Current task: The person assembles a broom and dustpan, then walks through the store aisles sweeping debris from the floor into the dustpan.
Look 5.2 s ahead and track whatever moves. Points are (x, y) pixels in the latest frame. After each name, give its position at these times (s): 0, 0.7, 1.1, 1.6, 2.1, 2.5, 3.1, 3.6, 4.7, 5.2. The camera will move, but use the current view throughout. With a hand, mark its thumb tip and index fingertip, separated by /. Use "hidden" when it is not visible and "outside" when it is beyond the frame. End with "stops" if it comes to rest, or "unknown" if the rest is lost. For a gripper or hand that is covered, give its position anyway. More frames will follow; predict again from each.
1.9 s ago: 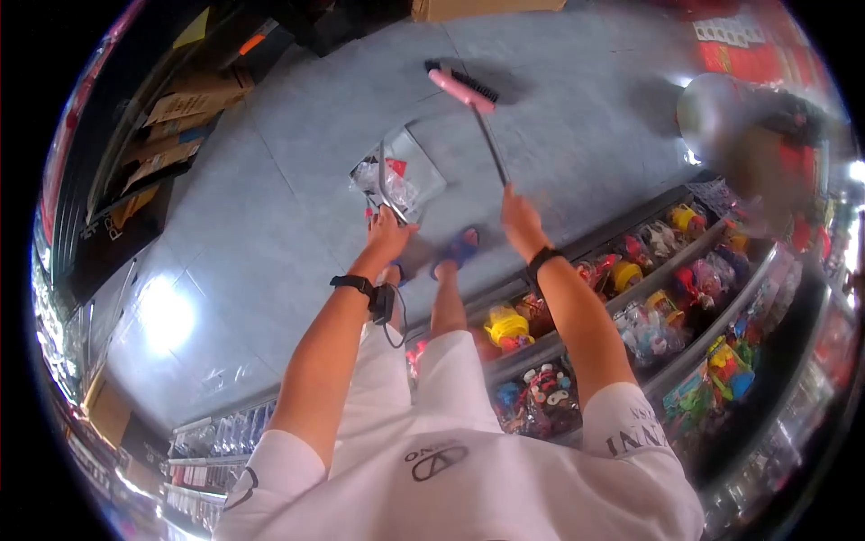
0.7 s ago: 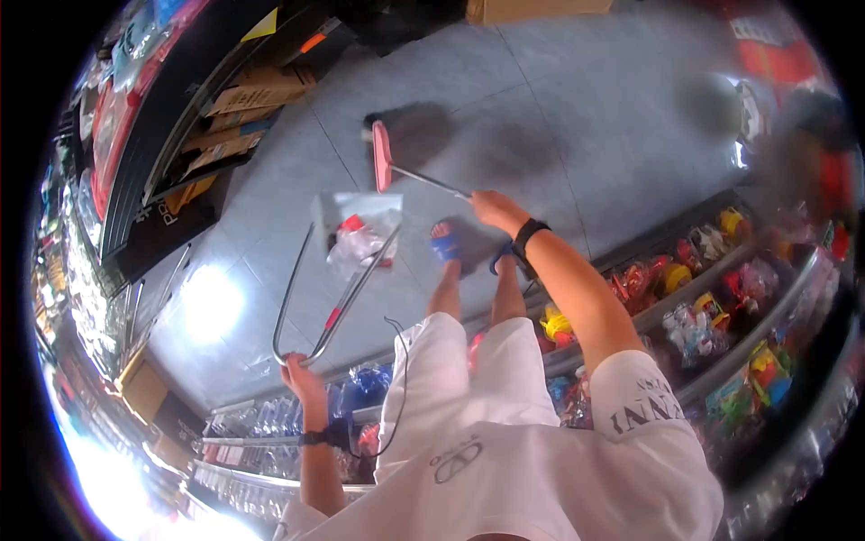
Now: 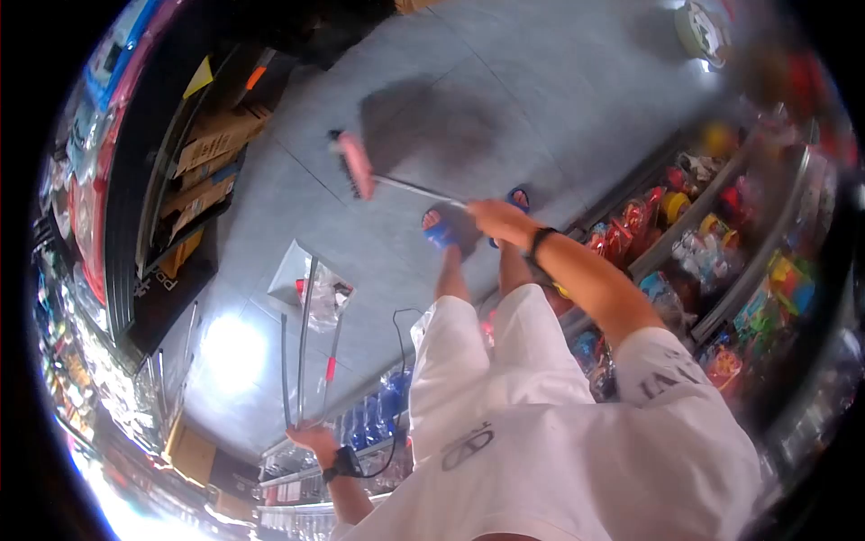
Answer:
pink broom with metal handle: (365, 173) (504, 124) (522, 196) (544, 124) (574, 71) (618, 27) (637, 76) (583, 104) (619, 84) (638, 100)
gray long-handled dustpan: (312, 289) (333, 267) (334, 240) (367, 205) (409, 166) (500, 83) (535, 36) (459, 23) (531, 50) (542, 55)
left hand: (291, 427)/(299, 423) (283, 408)/(296, 405) (272, 407)/(284, 404) (267, 367)/(280, 366) (291, 325)/(300, 318) (391, 192)/(386, 198) (417, 17)/(422, 34) (316, 27)/(318, 39) (485, 50)/(476, 49) (520, 76)/(517, 62)
right hand: (482, 218)/(478, 215) (599, 207)/(600, 209) (599, 213)/(594, 205) (620, 200)/(618, 196) (624, 150)/(622, 157) (648, 112)/(643, 119) (642, 162)/(632, 171) (645, 160)/(644, 162) (639, 202)/(630, 212) (611, 153)/(613, 157)

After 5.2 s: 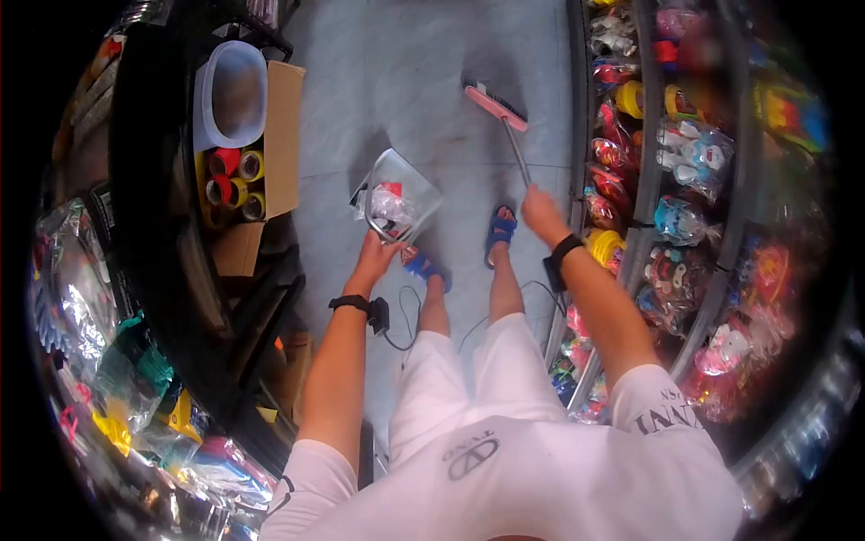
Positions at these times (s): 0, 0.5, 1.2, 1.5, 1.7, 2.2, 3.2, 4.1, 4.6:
pink broom with metal handle: (500, 114) (411, 187) (417, 182) (371, 211) (395, 176) (382, 212) (326, 263) (603, 88) outside
gray long-handled dustpan: (396, 197) (381, 201) (359, 224) (347, 230) (346, 235) (337, 264) (319, 293) (351, 212) outside
left hand: (402, 245)/(390, 229) (412, 232)/(397, 219) (380, 264)/(364, 252) (381, 263)/(364, 251) (376, 273)/(358, 258) (366, 300)/(347, 289) (347, 324)/(327, 312) (334, 266)/(318, 263) (336, 12)/(323, 19)
right hand: (524, 201)/(529, 197) (519, 279)/(517, 269) (469, 275)/(471, 270) (489, 305)/(490, 299) (498, 289)/(500, 276) (460, 293)/(462, 286) (407, 314)/(413, 301) (643, 193)/(639, 199) (635, 31)/(634, 39)

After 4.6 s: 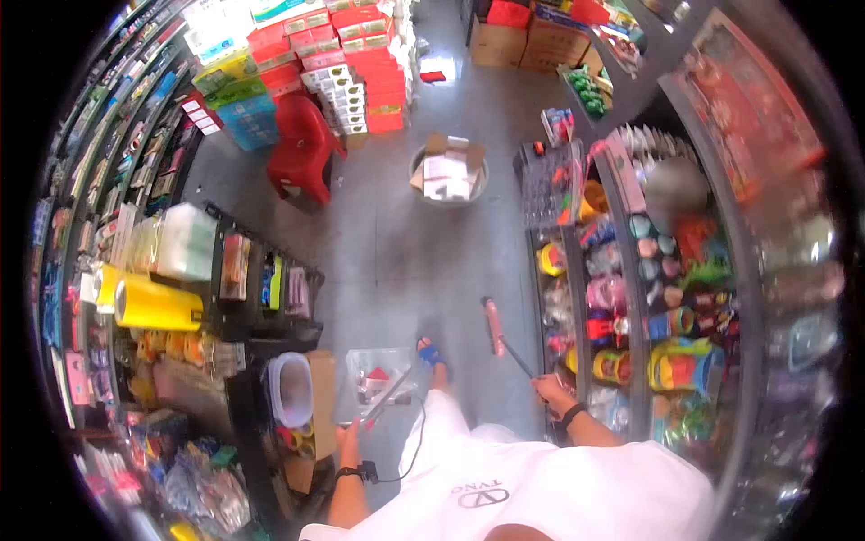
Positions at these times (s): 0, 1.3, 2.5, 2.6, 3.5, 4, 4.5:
pink broom with metal handle: (496, 333) (357, 159) (267, 174) (244, 184) (252, 216) (250, 243) (248, 220)
gray long-handled dustpan: (378, 383) (323, 237) (345, 274) (342, 268) (342, 235) (341, 250) (344, 240)
left hand: (357, 418)/(350, 412) (320, 279)/(319, 287) (396, 286)/(393, 299) (389, 281)/(394, 282) (367, 220)/(371, 215) (375, 225)/(377, 224) (375, 225)/(380, 224)
right hand: (532, 381)/(532, 386) (407, 150)/(412, 153) (308, 141)/(313, 139) (280, 149)/(284, 149) (285, 163)/(278, 169) (285, 207)/(283, 212) (277, 174)/(269, 183)

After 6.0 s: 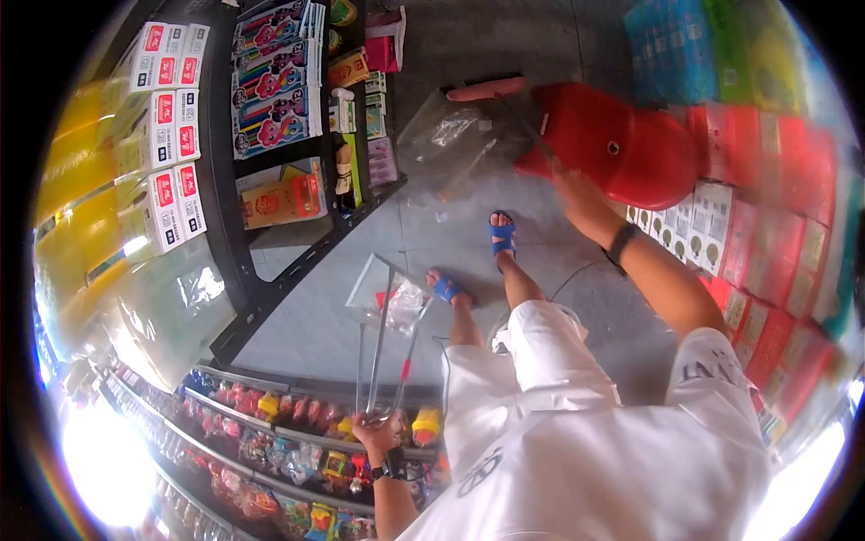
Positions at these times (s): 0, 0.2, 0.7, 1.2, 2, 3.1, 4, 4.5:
pink broom with metal handle: (489, 91) (479, 105) (478, 203) (508, 165) (497, 221) (430, 307) (464, 364) (539, 439)
gray long-handled dustpan: (389, 298) (383, 299) (351, 317) (344, 339) (399, 311) (338, 338) (355, 328) (364, 323)
clear plastic bag: (446, 135) (444, 146) (413, 234) (451, 179) (441, 223) (361, 304) (409, 344) (515, 418)
left hand: (364, 414)/(368, 417) (353, 415)/(358, 418) (337, 407)/(324, 399) (326, 413)/(327, 412) (359, 398)/(359, 396) (330, 397)/(326, 395) (331, 378)/(333, 376) (321, 361)/(323, 361)
right hand: (565, 184)/(558, 159) (545, 199)/(542, 176) (560, 300)/(554, 278) (554, 285)/(560, 268) (558, 328)/(559, 307) (500, 412)/(507, 393) (534, 478)/(537, 463) outside

